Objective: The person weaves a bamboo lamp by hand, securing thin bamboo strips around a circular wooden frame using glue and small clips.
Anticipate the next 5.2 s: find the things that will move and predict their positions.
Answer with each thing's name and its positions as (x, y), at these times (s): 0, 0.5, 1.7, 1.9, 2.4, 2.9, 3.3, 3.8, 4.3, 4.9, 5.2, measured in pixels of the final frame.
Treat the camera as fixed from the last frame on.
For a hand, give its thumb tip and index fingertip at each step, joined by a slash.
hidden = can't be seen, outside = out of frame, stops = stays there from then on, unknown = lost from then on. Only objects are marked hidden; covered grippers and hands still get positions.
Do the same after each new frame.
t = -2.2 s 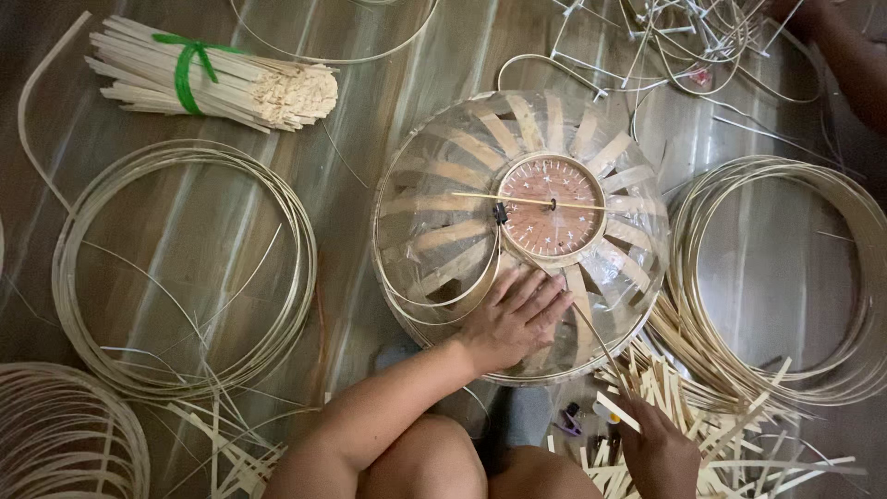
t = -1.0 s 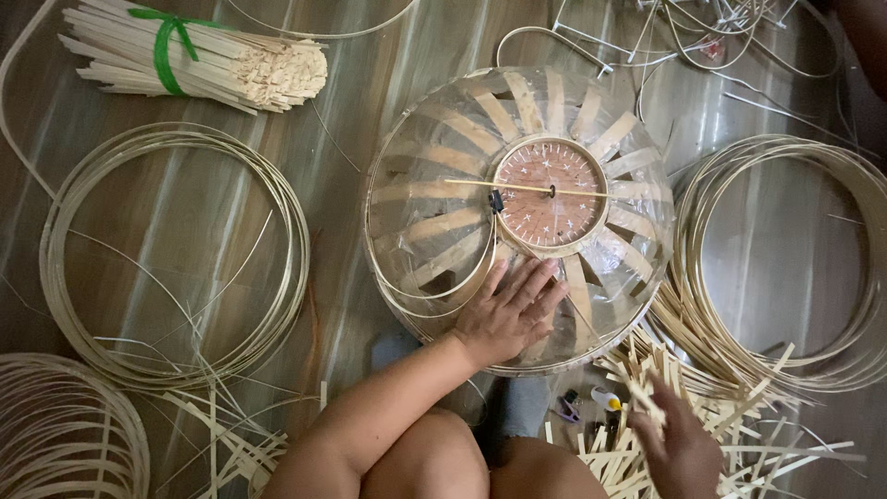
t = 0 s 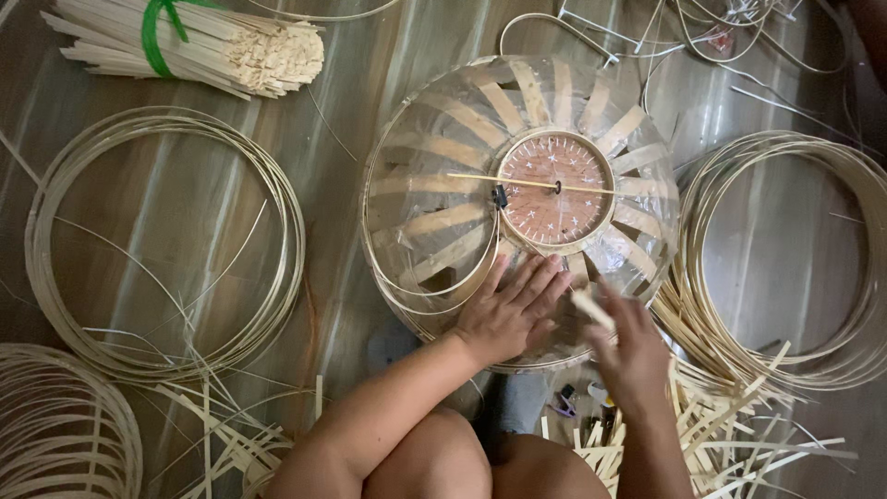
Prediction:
thin bamboo strip: hidden hidden hidden hidden (573, 298) (574, 303) (574, 307) (575, 313) (572, 314) stops
thin bamboo strip: (593, 310) (584, 323) (571, 264) (570, 264) (590, 290) (567, 310) (564, 315) (571, 276) (563, 267) (623, 318) (588, 297)
left hand: (553, 323)/(564, 275) (552, 320)/(562, 273) (549, 321)/(561, 272) (552, 321)/(559, 271) (549, 320)/(559, 270) (551, 317)/(560, 268) (548, 321)/(559, 270) (549, 324)/(557, 274) (546, 321)/(556, 273) (537, 324)/(539, 274) (537, 324)/(551, 280)
right hand: (597, 324)/(602, 283) (582, 329)/(575, 284) (591, 280)/(579, 264) (587, 282)/(579, 263) (583, 314)/(595, 288) (586, 321)/(580, 298) (585, 327)/(580, 302) (596, 291)/(590, 281) (578, 284)/(572, 266) (517, 246)/(525, 220) (616, 280)/(616, 273)

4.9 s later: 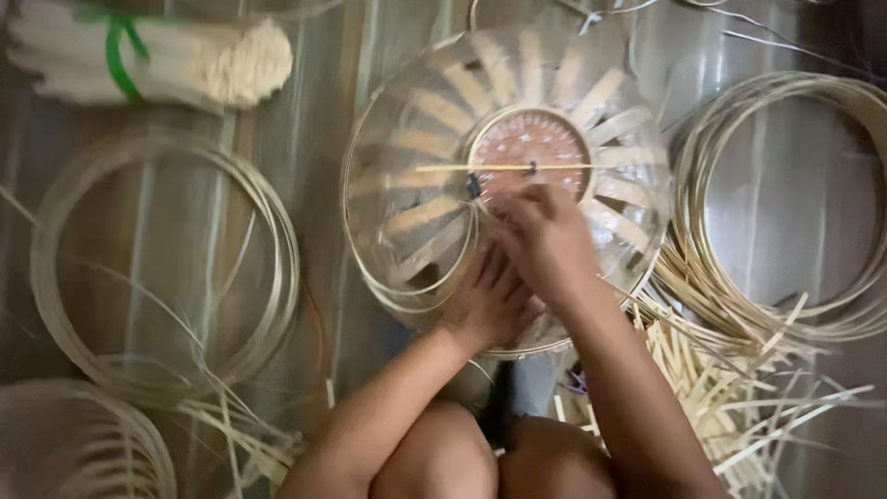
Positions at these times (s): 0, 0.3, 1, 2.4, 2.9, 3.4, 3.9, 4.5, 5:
glue bottle with yellow cap: (612, 371) (612, 371) (612, 371) (612, 371) (695, 403) (596, 307) (551, 287) stops
thin bamboo strip: (569, 298) (567, 299) hidden (586, 342) (582, 334) hidden hidden hidden hidden
thin bamboo strip: (624, 294) (587, 276) (649, 319) (610, 297) (605, 292) hidden hidden hidden hidden
right hand: (505, 231)/(511, 205) (615, 256)/(614, 248) (558, 270)/(556, 253) (698, 396)/(696, 390) (685, 380)/(670, 377) (580, 318)/(605, 281) (540, 293)/(563, 263) stops

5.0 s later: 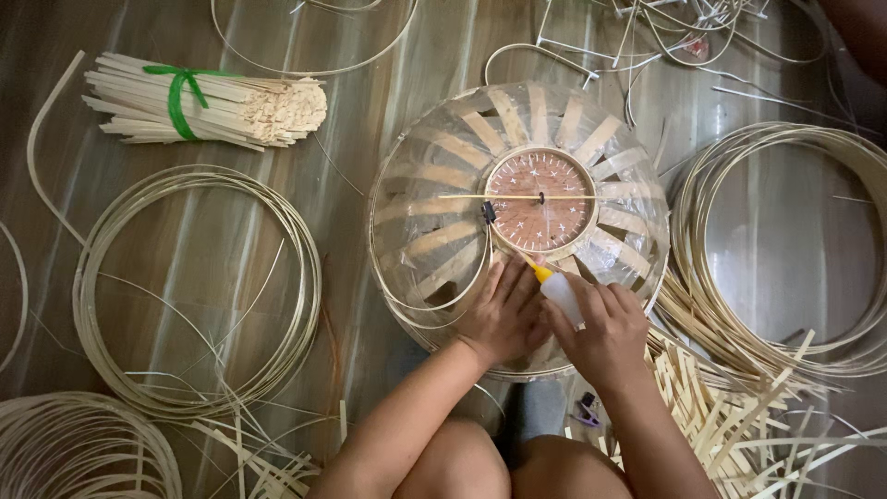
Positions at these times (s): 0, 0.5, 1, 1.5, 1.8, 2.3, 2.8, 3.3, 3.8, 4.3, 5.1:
glue bottle with yellow cap: (560, 292) (580, 299) (576, 293) (767, 363) (664, 414) (621, 398) stops
black binder clip: hidden hidden hidden hidden (589, 400) (589, 398) (561, 351) (506, 257) (502, 252) stops
thin bamboo strip: hidden hidden hidden (587, 336) (604, 353) (604, 355) (584, 335) (574, 341) (564, 334) (587, 362) (582, 333)
thin bamboo strip: hidden hidden hidden (614, 297) (650, 310) (655, 311) (627, 315) hidden hidden hidden (615, 293)
left hand: (549, 317)/(548, 281) (553, 322)/(553, 279) (549, 319)/(550, 279) (539, 323)/(546, 279) (544, 324)/(546, 279) (542, 322)/(543, 278) (542, 324)/(548, 280) (537, 329)/(537, 286) (537, 329)/(538, 287) (540, 330)/(544, 287) (490, 337)/(492, 309)
right hand: (549, 301)/(569, 274) (565, 309)/(588, 280) (558, 302)/(584, 276) (744, 377)/(761, 357) (645, 407)/(659, 407) (594, 401)/(601, 403) (796, 467)/(805, 466) (524, 257)/(526, 249) (501, 251)/(502, 239) (541, 292)/(553, 249) (566, 470)/(561, 453)

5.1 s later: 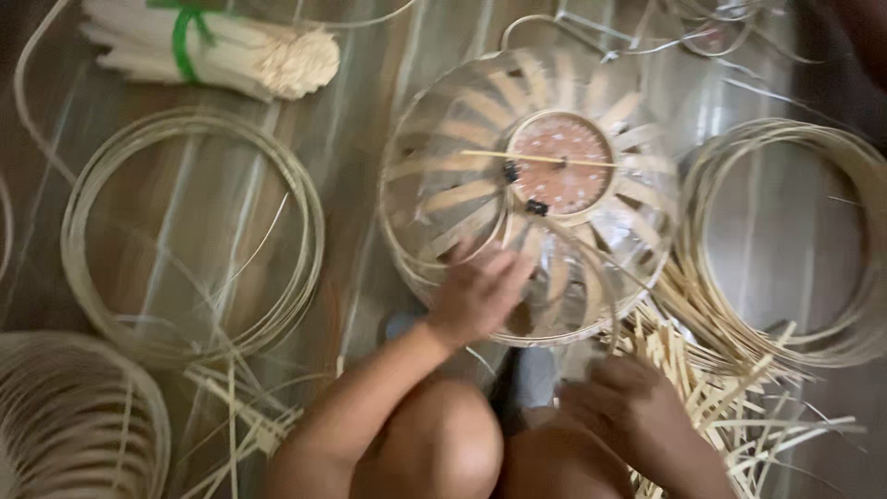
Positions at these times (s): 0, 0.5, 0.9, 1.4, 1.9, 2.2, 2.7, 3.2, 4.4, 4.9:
round wooden lamp frame: (528, 197) (539, 190) (550, 174) (551, 175) (553, 173) (552, 168) (558, 173) (557, 176) (559, 174) (550, 180)
thin bamboo strip: (606, 284) (563, 264) (586, 248) (590, 248) (601, 253) stops
thin bamboo strip: (638, 280) (638, 280) (638, 280) (638, 280) (638, 280) (651, 247) (665, 271) (634, 254) (637, 271) (527, 236)
left hand: (505, 292)/(513, 262) (425, 293)/(414, 278) (453, 297)/(452, 283) (454, 297)/(452, 283) (447, 304)/(445, 288) (449, 308)/(459, 296) (460, 311)/(489, 300) (456, 313)/(485, 301) (440, 316)/(486, 303) (441, 316)/(487, 305)
right hand: (572, 418)/(568, 402) (478, 327)/(459, 301) (502, 319)/(485, 299) (501, 322)/(486, 303) (614, 302)/(635, 285) (669, 330)/(689, 306) (642, 419)/(631, 390) (535, 324)/(534, 316) (530, 329)/(524, 321) (583, 306)/(579, 304)

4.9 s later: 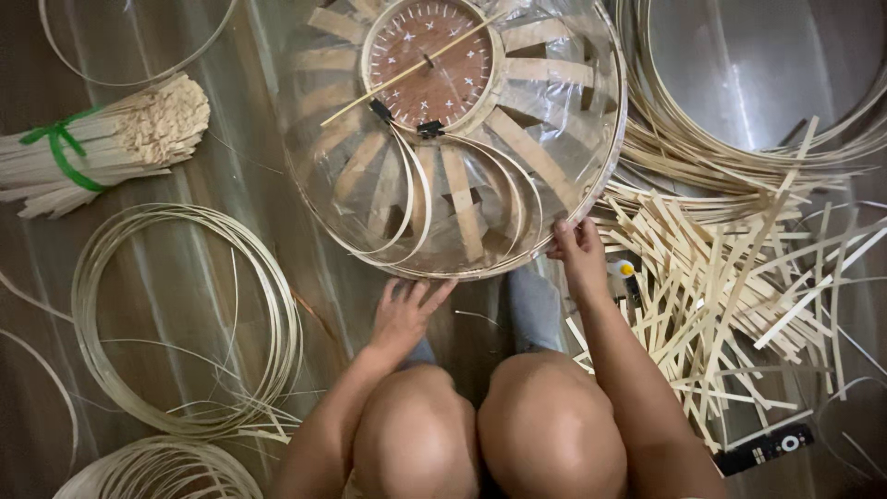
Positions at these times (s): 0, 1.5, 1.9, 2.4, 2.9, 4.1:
round wooden lamp frame: (452, 111) (424, 143) (411, 130) (382, 145) (384, 143) (428, 146)
left hand: (421, 305)/(454, 277) (301, 275)/(275, 249) (350, 288)/(364, 276) (316, 290)/(327, 279) (340, 310)/(350, 302) (533, 251)/(552, 245)
right hand: (562, 221)/(562, 217) (520, 282)/(512, 274) (622, 268)/(615, 261) (632, 230)/(637, 221) (617, 211)/(626, 200) (609, 389)/(619, 373)

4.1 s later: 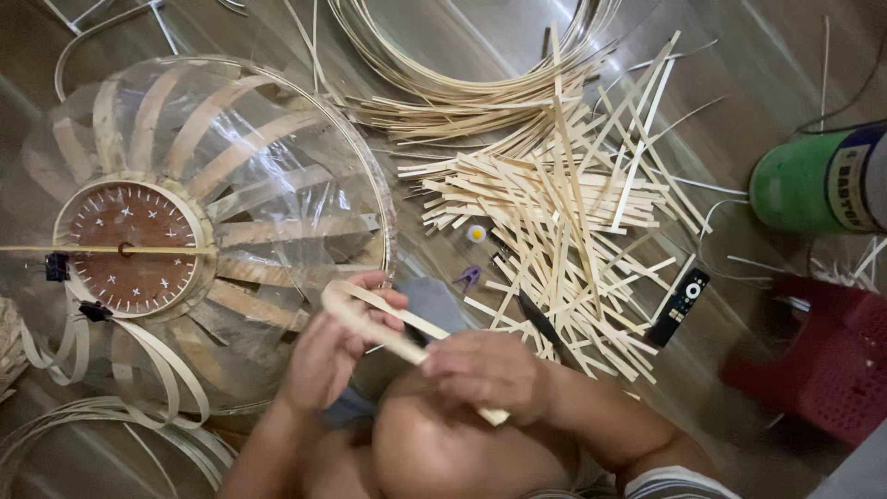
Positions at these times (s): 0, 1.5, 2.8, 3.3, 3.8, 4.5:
thin bamboo strip: (381, 326) hidden (326, 312) (301, 299) (232, 316) (275, 298)
left hand: (345, 299)/(375, 279) (341, 331)/(351, 290) (301, 319)/(299, 309) (286, 332)/(237, 317) (184, 362)/(188, 356) (282, 318)/(234, 306)
right hand: (452, 400)/(448, 383) (522, 224)/(537, 221) (350, 324)/(324, 300) (344, 290)/(335, 280) (537, 156)/(554, 141) (361, 284)/(337, 273)

